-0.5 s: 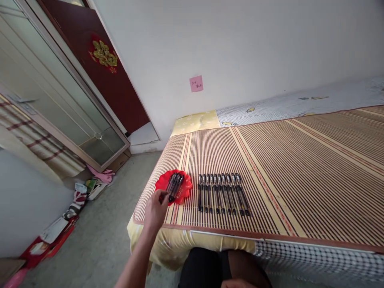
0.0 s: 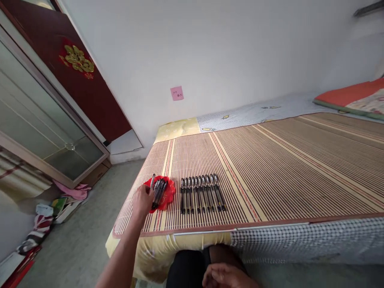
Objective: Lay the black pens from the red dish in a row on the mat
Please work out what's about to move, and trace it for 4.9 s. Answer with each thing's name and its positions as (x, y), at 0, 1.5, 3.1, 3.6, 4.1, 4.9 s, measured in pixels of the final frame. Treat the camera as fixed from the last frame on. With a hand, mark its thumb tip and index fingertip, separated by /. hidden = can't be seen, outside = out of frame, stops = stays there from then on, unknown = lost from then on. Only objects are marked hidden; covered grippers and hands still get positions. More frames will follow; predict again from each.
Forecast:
black pen: (151, 187) (199, 279) hidden hidden (199, 274) (202, 270)
pen cap: (154, 178) (243, 263) (221, 175) (221, 176) (221, 178) (223, 180)
left hand: (152, 190)/(152, 193) (201, 275)/(204, 279) unknown

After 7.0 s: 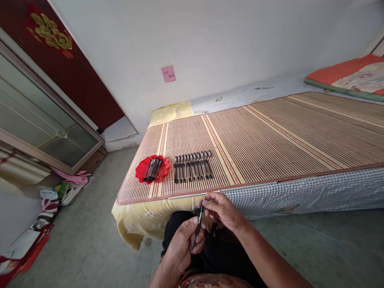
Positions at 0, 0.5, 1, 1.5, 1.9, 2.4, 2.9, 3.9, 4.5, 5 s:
black pen: (197, 228) (198, 224) (201, 224) (197, 213) (196, 212) (200, 214) (203, 211) (206, 207) (216, 170) (214, 171)
thin pen refill: hidden hidden (205, 204) (213, 202) (211, 200) (215, 204) (215, 205) hidden hidden hidden
left hand: (200, 217)/(204, 227) (200, 215)/(202, 220) (203, 216)/(204, 227) (205, 209)/(203, 214) (211, 212)/(206, 221) (211, 214)/(207, 223) (215, 211)/(211, 221) (207, 208)/(207, 205) (183, 224)/(185, 225) (182, 223)/(185, 224)
right hand: (201, 202)/(200, 206) (199, 205)/(196, 209) (203, 197)/(203, 197) (218, 184)/(217, 183) (215, 186)/(213, 185) (219, 193)/(215, 195) (217, 186)/(214, 193) (207, 190)/(211, 196) (208, 160)/(215, 162) (216, 169)/(218, 170)

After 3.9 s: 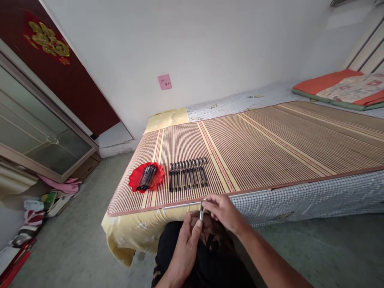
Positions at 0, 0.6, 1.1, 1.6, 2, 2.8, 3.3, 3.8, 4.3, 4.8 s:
black pen: (201, 218) (211, 177) stops
left hand: (201, 220)/(202, 216) (178, 236)/(180, 236) stops
right hand: (202, 200)/(206, 206) (204, 167)/(210, 169) (212, 176)/(213, 178) (209, 177)/(210, 178) (212, 178)/(210, 177) (210, 176)/(210, 177) (215, 181)/(211, 177) (212, 181)/(210, 175) (214, 184)/(208, 176) (216, 184)/(209, 176)

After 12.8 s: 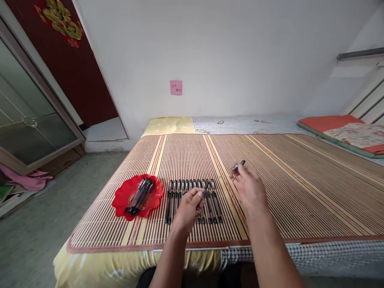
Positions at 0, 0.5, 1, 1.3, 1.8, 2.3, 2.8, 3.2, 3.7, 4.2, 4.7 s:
black pen: (201, 196) (184, 188) (185, 188) (185, 189) (187, 188) (188, 189) (190, 189) (195, 189) (196, 192) (198, 193) (200, 193)
pen cap: (238, 166) (219, 181) stops
left hand: (205, 191)/(204, 192) (187, 184)/(186, 183) (187, 184)/(186, 183) (188, 184)/(186, 183) (189, 185)/(189, 183) (190, 186)/(189, 184) (193, 187)/(192, 185) (198, 190)/(195, 185) (197, 189)/(198, 190) (201, 191)/(199, 191) (203, 192)/(199, 196)
right hand: (233, 166)/(230, 169) (217, 182)/(216, 180) (218, 183)/(216, 180) (219, 183)/(215, 181) (217, 182)/(216, 177) (217, 184)/(213, 178) (219, 181)/(215, 175) (200, 177)/(200, 181) (201, 178)/(199, 181) (202, 181)/(200, 184) (203, 184)/(199, 186)

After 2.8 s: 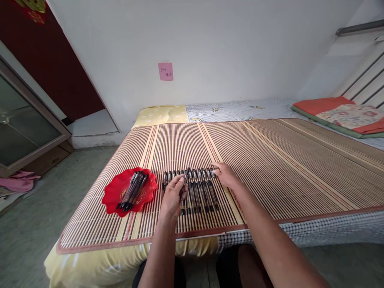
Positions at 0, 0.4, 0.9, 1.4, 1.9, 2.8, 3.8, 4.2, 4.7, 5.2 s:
black pen: (184, 180) (189, 180) (190, 182) (193, 183) (195, 184) (194, 201) (186, 187) (185, 187) (202, 187) hidden
thin pen refill: hidden hidden hidden hidden hidden (220, 174) (204, 174) (206, 174) hidden hidden
left hand: (187, 177)/(187, 176) (193, 181)/(190, 176) (192, 180)/(193, 181) (196, 181)/(194, 181) (198, 182)/(195, 186) (197, 192)/(195, 204) (196, 185)/(195, 192) (195, 183)/(196, 188) (203, 182)/(206, 194) (191, 180)/(192, 182)
right hand: (215, 169)/(211, 164) (194, 167)/(194, 171) (195, 168)/(194, 171) (197, 172)/(195, 174) (198, 174)/(194, 176) (231, 159)/(232, 159) (215, 163)/(211, 162) (214, 159)/(211, 160) (203, 174)/(205, 174) unknown

